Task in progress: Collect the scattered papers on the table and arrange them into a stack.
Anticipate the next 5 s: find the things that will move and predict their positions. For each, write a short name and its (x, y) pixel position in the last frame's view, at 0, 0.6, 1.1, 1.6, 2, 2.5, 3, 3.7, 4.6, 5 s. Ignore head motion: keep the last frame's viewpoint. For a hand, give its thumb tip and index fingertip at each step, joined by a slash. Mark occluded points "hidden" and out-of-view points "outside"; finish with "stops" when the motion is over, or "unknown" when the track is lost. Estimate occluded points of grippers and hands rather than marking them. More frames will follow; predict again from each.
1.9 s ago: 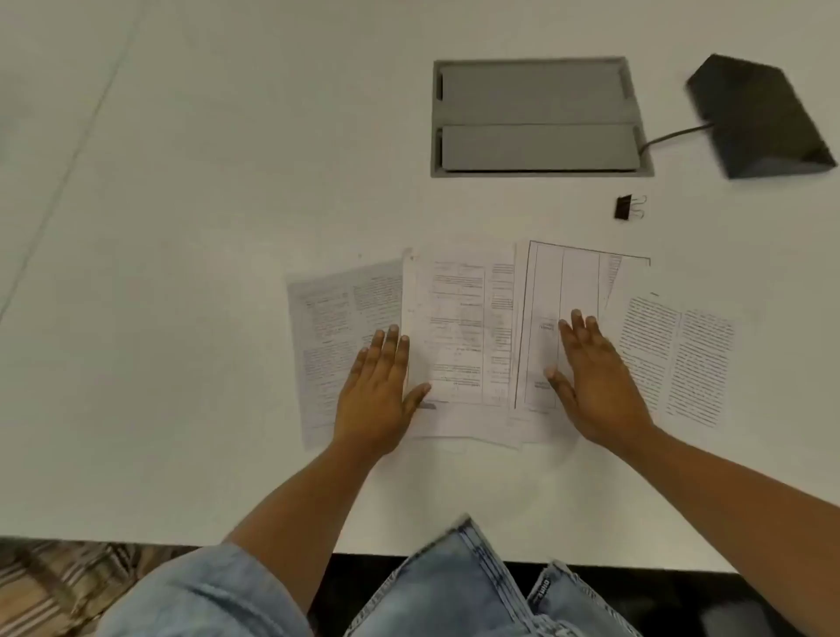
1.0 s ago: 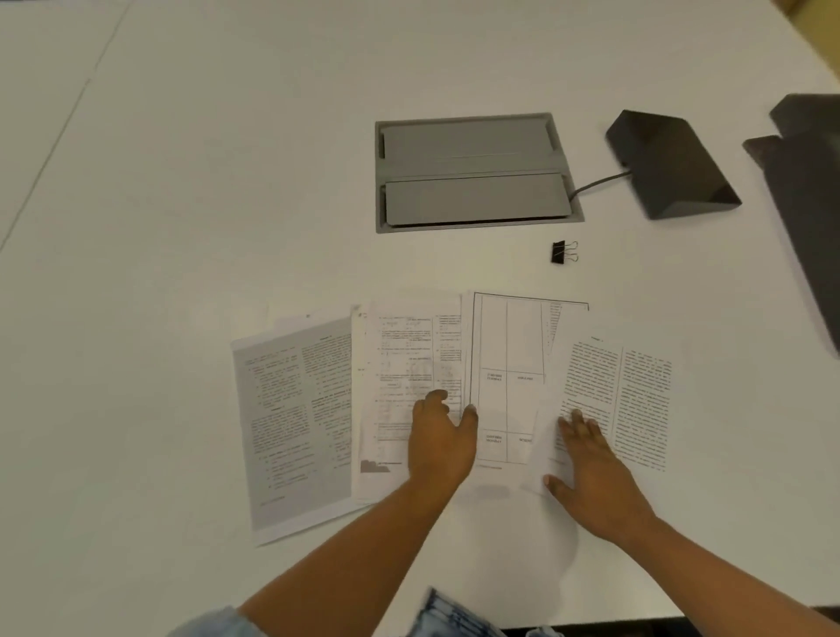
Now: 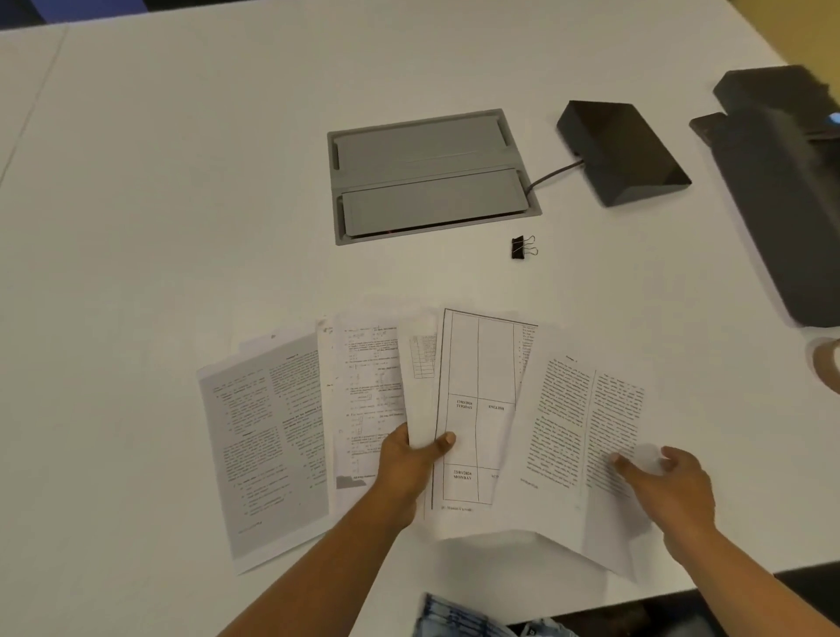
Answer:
white sheet with two text columns: (581, 444) (544, 417) (540, 436) (605, 415) (546, 410) (528, 444) (589, 413) (494, 351) (434, 385) (434, 385)
sheet with bordered table: (475, 420) (447, 424) (460, 426) (493, 423) (450, 433) (450, 458) (485, 439) (390, 314) hidden hidden
left hand: (451, 432)/(440, 416) (435, 443)/(434, 420) (408, 432)/(409, 425) (409, 434)/(387, 418) (417, 420)/(407, 401) (396, 429)/(396, 413) (381, 441)/(375, 415) (394, 438)/(396, 391) (388, 381)/(376, 367) (391, 400)/(379, 381)
right hand: (607, 455)/(660, 449) (591, 430)/(599, 430) (577, 458)/(579, 446) (633, 460)/(627, 442) (580, 448)/(573, 427) (555, 471)/(556, 447) (619, 457)/(611, 429) (517, 429)/(513, 390) (470, 400)/(471, 358) (466, 421)/(468, 386)

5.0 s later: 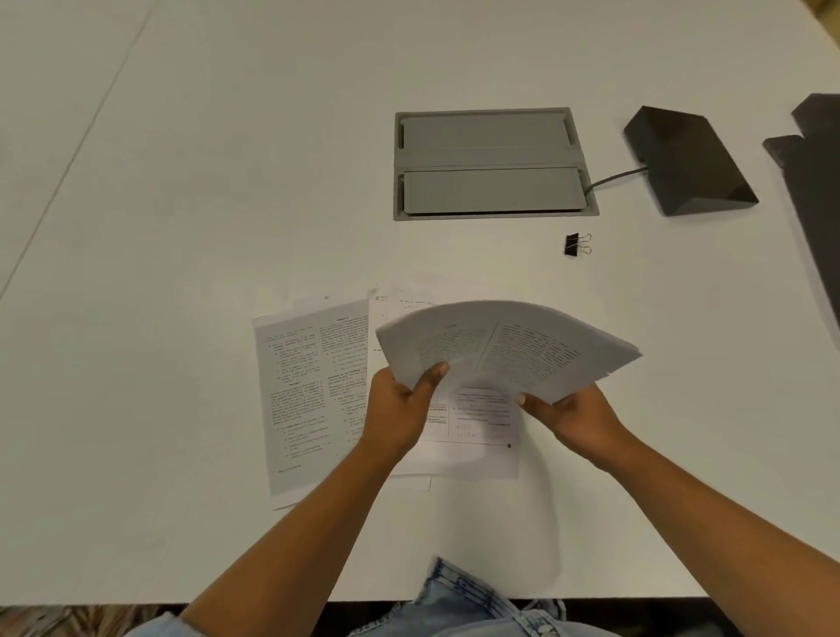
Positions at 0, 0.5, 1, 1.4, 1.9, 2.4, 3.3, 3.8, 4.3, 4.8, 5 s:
white sheet with two text columns: (488, 352) (525, 418) (556, 413) (565, 405) (561, 406) (548, 407) (519, 407) (501, 412) (498, 401) hidden hidden
grey printed sheets: (315, 394) (315, 394) (315, 395) (351, 378) (351, 375) (351, 376) (352, 385) (291, 402) (238, 370) (405, 365) (414, 367)
left hand: (447, 360)/(440, 339) (372, 393)/(345, 384) (322, 430)/(276, 422) (348, 406)/(341, 399) (341, 411)/(330, 404) (331, 391)/(325, 391) (321, 394)/(323, 390) (226, 411)/(227, 411) (144, 406)/(150, 400) (325, 389)/(338, 390) (346, 387)/(328, 378)
right hand: (514, 392)/(522, 357) (569, 447)/(569, 444) (603, 454)/(601, 447) (611, 449)/(610, 440) (594, 440)/(603, 440) (590, 443)/(593, 441) (568, 446)/(561, 437) (552, 465)/(546, 443) (545, 439)/(538, 429) (487, 423)/(473, 402) (490, 420)/(472, 396)

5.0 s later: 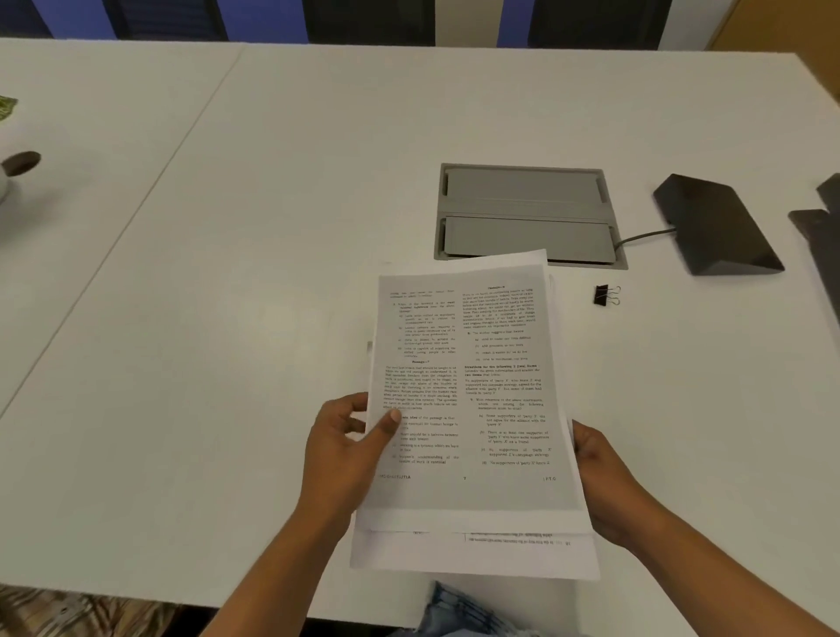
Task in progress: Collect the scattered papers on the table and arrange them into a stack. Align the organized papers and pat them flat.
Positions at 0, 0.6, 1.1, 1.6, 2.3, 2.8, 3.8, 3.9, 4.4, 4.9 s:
grey printed sheets: (466, 394) (440, 398) (335, 426) (336, 422) (331, 426) (345, 438) (342, 442) (337, 443) (338, 438) (342, 433)
question sheet with dark corner mark: (441, 402) (441, 402) (441, 402) (511, 421) (496, 410) (484, 402) (478, 401) (474, 399) (475, 396) (478, 394)
left hand: (399, 407)/(381, 397) (389, 422)/(392, 410) (300, 466)/(302, 449) (296, 465)/(300, 447) (294, 466)/(295, 453) (311, 472)/(310, 462) (307, 479)/(307, 464) (303, 481)/(302, 466) (304, 474)/(304, 462) (307, 465)/(307, 452)
right hand: (526, 453)/(511, 429) (558, 417)/(533, 428) (533, 463)/(588, 454) (530, 465)/(575, 456) (517, 464)/(554, 453) (498, 463)/(546, 443) (493, 463)/(532, 437) (494, 456)/(529, 434) (512, 446)/(556, 433) (530, 451)/(549, 448)

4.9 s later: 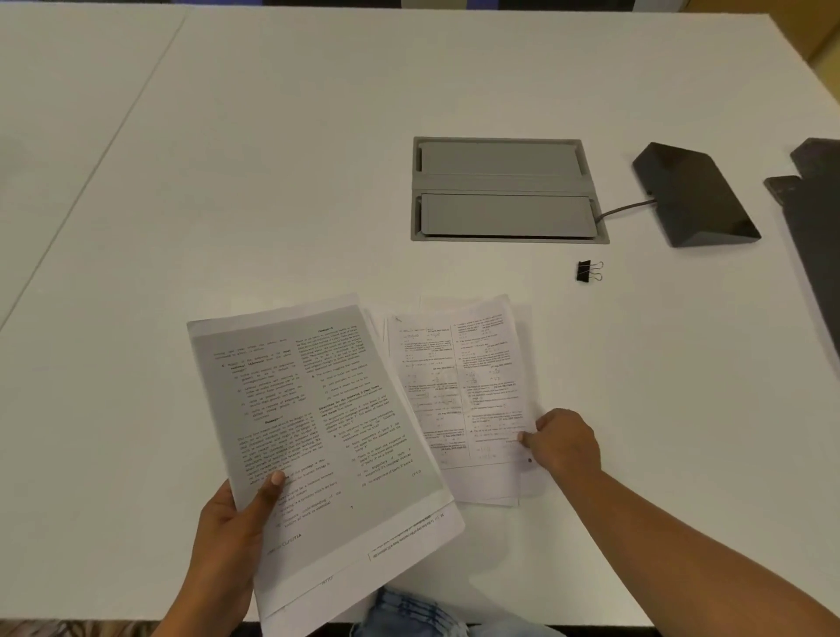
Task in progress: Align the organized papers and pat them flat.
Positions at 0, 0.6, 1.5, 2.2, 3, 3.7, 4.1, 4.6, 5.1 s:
grey printed sheets: (319, 433) (306, 428) (333, 344) hidden hidden hidden hidden hidden hidden
question sheet with dark corner mark: (462, 391) (502, 393) (454, 392) (479, 364) (490, 382) (591, 432) (611, 429) (598, 414) (612, 320)
Banking System sheets: hidden (408, 374) (408, 374) (408, 374) (408, 374) (408, 374) (455, 399) (384, 360) (506, 369)
left hand: (282, 472)/(282, 457) (270, 464)/(270, 450) (351, 403)/(376, 394) (433, 364)/(428, 337) (443, 403)/(442, 381) (435, 455)/(391, 433) (410, 425)/(409, 422) (331, 418)/(334, 406) (432, 407)/(453, 412)
right hand: (517, 435)/(535, 430) (548, 433)/(546, 427) (517, 420)/(513, 392) (522, 360)/(530, 330) (530, 425)/(524, 406) (628, 481)/(624, 468) (645, 482)/(642, 471) (629, 457)/(625, 448) (573, 430)/(558, 419)

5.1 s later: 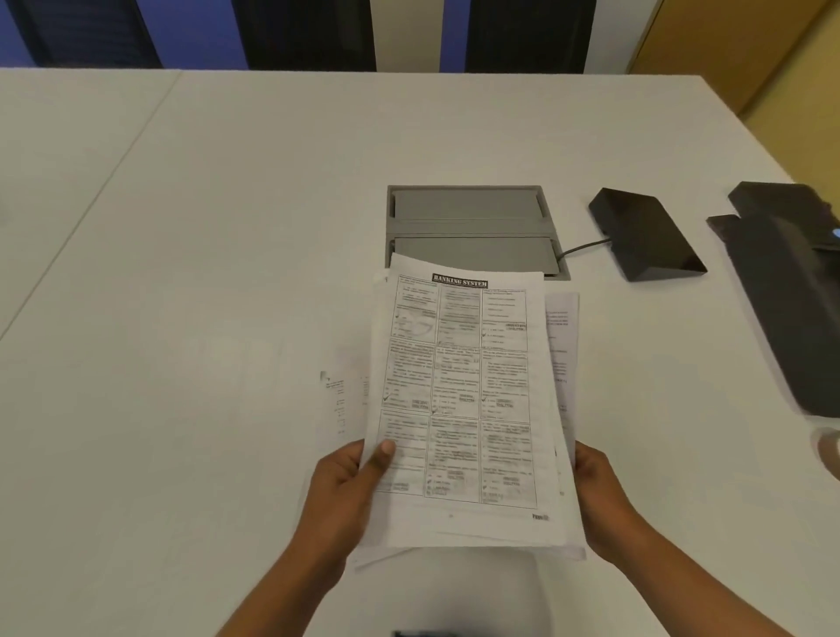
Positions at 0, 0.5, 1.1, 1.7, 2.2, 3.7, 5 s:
Banking System sheets: (459, 405) (450, 412) (476, 407) (483, 435) (542, 461) (542, 464) (538, 357)
mebooksfree sheets with diagrams: (416, 473) (416, 473) (416, 473) (416, 473) (416, 473) (399, 433) (438, 427)
white exam question sheets: (345, 407) (345, 407) (345, 407) (345, 407) (345, 407) (354, 424) (361, 440)
left hand: (394, 444)/(414, 448) (415, 401)/(412, 376) (436, 382)/(438, 363) (442, 405)/(446, 383) (403, 469)/(351, 462) (395, 466)/(381, 454) (396, 427)/(369, 410)
right hand: (533, 461)/(518, 451) (542, 404)/(513, 410) (508, 402)/(507, 369) (555, 460)/(547, 439) (603, 489)/(596, 475) (610, 492)/(602, 474) (543, 428)/(526, 414)

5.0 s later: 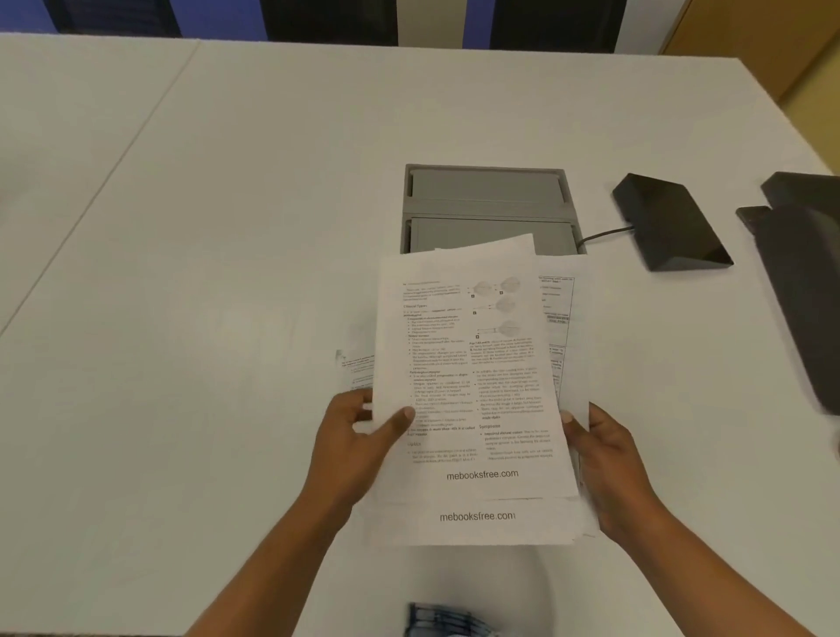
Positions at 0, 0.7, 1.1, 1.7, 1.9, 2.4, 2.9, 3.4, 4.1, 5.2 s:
mebooksfree sheets with diagrams: (470, 387) (518, 359) (514, 398) (533, 441) (553, 430) (570, 432) (563, 419) (599, 324) hidden hidden
white exam question sheets: (357, 374) (357, 374) (357, 374) (400, 429) (397, 425) (381, 408) (389, 402) (479, 377) (507, 369) (508, 345)
left hand: (410, 403)/(383, 385) (464, 386)/(439, 349) (461, 386)/(457, 366) (391, 430)/(330, 427) (386, 443)/(321, 432) (341, 420)/(343, 419) (332, 423)/(335, 413) (411, 384)/(396, 373) (455, 383)/(439, 349) (461, 345)/(450, 318)
right hand: (559, 412)/(541, 397) (546, 396)/(552, 367) (544, 420)/(551, 386) (596, 455)/(586, 450) (610, 459)/(600, 446) (628, 462)/(615, 448) (606, 436)/(595, 425) (553, 408)/(537, 389) (544, 375)/(555, 352) (526, 359)/(542, 322)

